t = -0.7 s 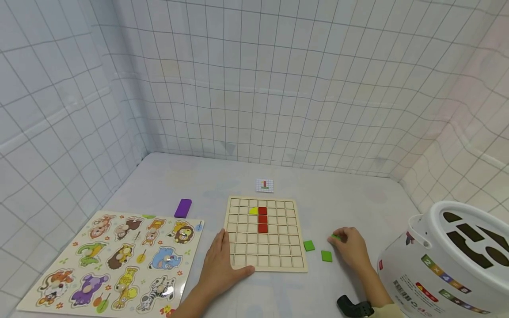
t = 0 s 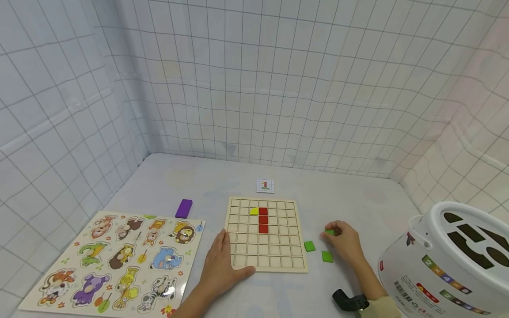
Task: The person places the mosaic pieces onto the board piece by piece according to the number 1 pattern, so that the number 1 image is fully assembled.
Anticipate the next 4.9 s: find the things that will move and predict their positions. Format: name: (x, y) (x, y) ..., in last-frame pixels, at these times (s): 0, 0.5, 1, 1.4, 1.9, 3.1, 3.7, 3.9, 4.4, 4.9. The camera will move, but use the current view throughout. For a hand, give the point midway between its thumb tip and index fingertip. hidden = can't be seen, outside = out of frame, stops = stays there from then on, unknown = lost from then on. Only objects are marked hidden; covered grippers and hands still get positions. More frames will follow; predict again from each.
green square mosaic tile: (330, 232) (313, 228) (299, 227) (289, 230) (278, 232) (253, 235) stops
right hand: (316, 232) (298, 226) (285, 227) (275, 230) (264, 233) (238, 236) (238, 236) (238, 237) (241, 237) (253, 236)

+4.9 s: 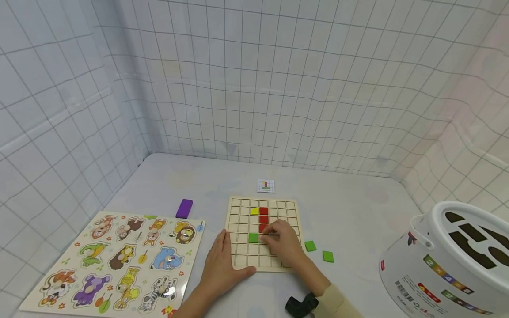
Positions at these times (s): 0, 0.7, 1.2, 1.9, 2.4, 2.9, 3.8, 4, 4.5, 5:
green square mosaic tile: (310, 246) (310, 246) (310, 246) (310, 245) (312, 244) (310, 243) (296, 239) (293, 238) (284, 236) (277, 236)
right hand: (254, 236) (277, 233) (293, 232) (300, 241) (301, 245) (301, 238) (286, 232) (283, 230) (275, 230) (267, 230)

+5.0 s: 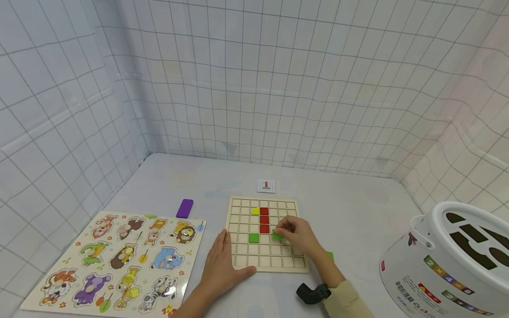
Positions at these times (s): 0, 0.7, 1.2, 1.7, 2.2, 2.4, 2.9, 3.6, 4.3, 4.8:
green square mosaic tile: (278, 236) (267, 238) stops
right hand: (268, 230) (259, 232) (257, 234) (257, 235) (256, 235) (258, 234) (269, 234) (288, 234) (307, 235) (314, 243)

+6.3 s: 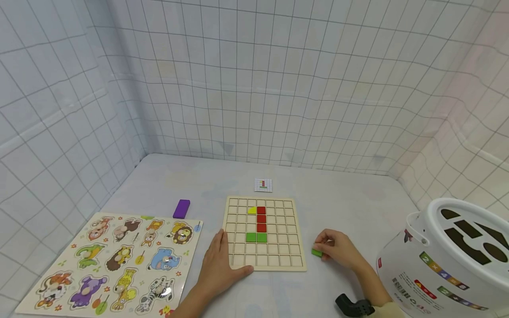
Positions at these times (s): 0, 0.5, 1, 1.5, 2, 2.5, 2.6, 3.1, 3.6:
green square mosaic tile: (317, 253) (307, 248) (298, 245) (289, 242) (282, 241) (275, 239) (273, 239) (272, 238) hidden
right hand: (306, 245) (297, 240) (287, 238) (278, 235) (271, 235) (266, 234) stops

